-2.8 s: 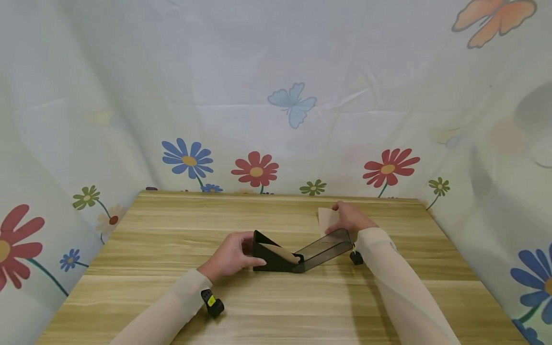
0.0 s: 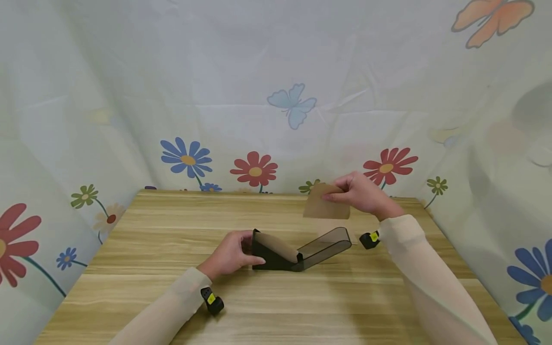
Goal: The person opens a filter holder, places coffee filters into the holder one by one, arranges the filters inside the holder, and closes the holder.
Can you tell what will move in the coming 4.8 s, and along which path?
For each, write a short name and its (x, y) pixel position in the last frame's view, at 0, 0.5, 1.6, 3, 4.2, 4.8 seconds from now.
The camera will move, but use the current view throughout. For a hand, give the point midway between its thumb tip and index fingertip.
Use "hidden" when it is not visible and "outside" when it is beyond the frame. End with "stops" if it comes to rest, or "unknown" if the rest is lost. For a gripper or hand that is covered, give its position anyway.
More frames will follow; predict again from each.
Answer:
brown paper coffee filter: (326, 202) (308, 207) (295, 215) (280, 237) (276, 242) (277, 244)
right hand: (334, 201) (316, 205) (300, 215) (288, 236) (282, 242) (282, 245)

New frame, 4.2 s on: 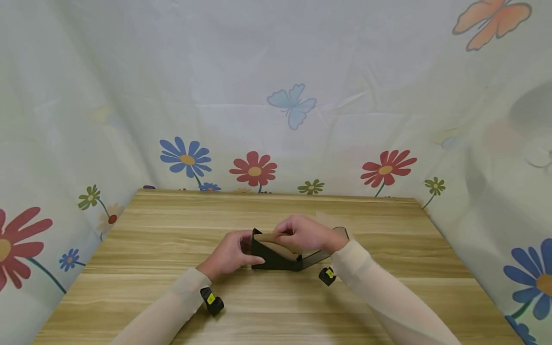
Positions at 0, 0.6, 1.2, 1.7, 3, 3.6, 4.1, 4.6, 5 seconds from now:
right hand: (282, 242) (282, 245) (278, 245) (280, 245) (297, 222) (318, 208) (330, 219) stops

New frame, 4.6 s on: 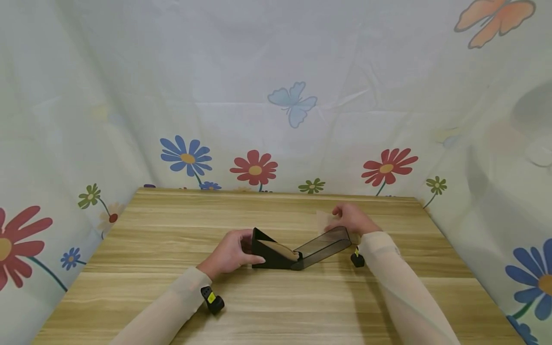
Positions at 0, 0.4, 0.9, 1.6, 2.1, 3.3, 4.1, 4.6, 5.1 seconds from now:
brown paper coffee filter: (329, 223) (328, 222) (328, 222) (327, 221) (329, 220) (332, 217) (326, 203) (315, 204) (307, 208)
right hand: (331, 220) (331, 221) (330, 221) (330, 225) (331, 222) (334, 218) (326, 203) (316, 203) (311, 207)

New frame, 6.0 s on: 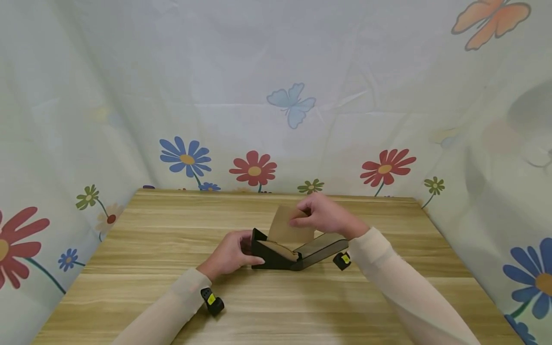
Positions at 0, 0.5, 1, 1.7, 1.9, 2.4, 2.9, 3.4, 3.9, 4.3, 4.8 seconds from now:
brown paper coffee filter: (291, 226) (285, 232) (281, 235) (278, 236) (277, 237) (276, 238) (275, 239) (275, 240) (275, 244) stops
right hand: (303, 223) (295, 230) (289, 235) (285, 238) (284, 238) (282, 241) (283, 243) (282, 244) (283, 245) (285, 244) (277, 247)

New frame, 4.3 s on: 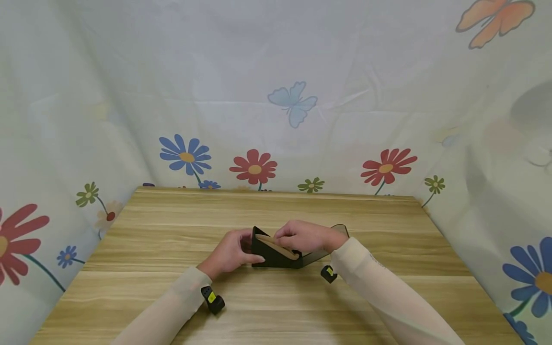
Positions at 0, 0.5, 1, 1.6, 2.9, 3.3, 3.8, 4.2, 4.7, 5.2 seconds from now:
right hand: (285, 243) (277, 246) (277, 244) (283, 234) (320, 228) (326, 232) (331, 236) (335, 237) (333, 236) (327, 233)

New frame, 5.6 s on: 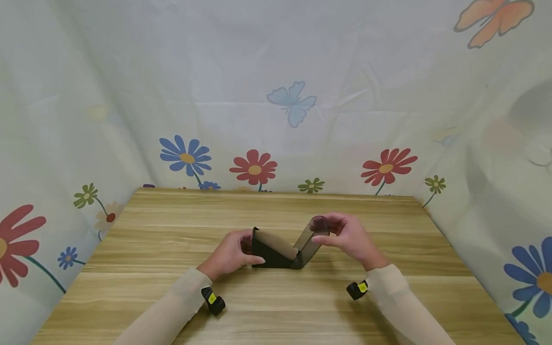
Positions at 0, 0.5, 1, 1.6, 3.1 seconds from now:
right hand: (316, 229) (304, 227) (291, 229) (272, 233) (261, 236)

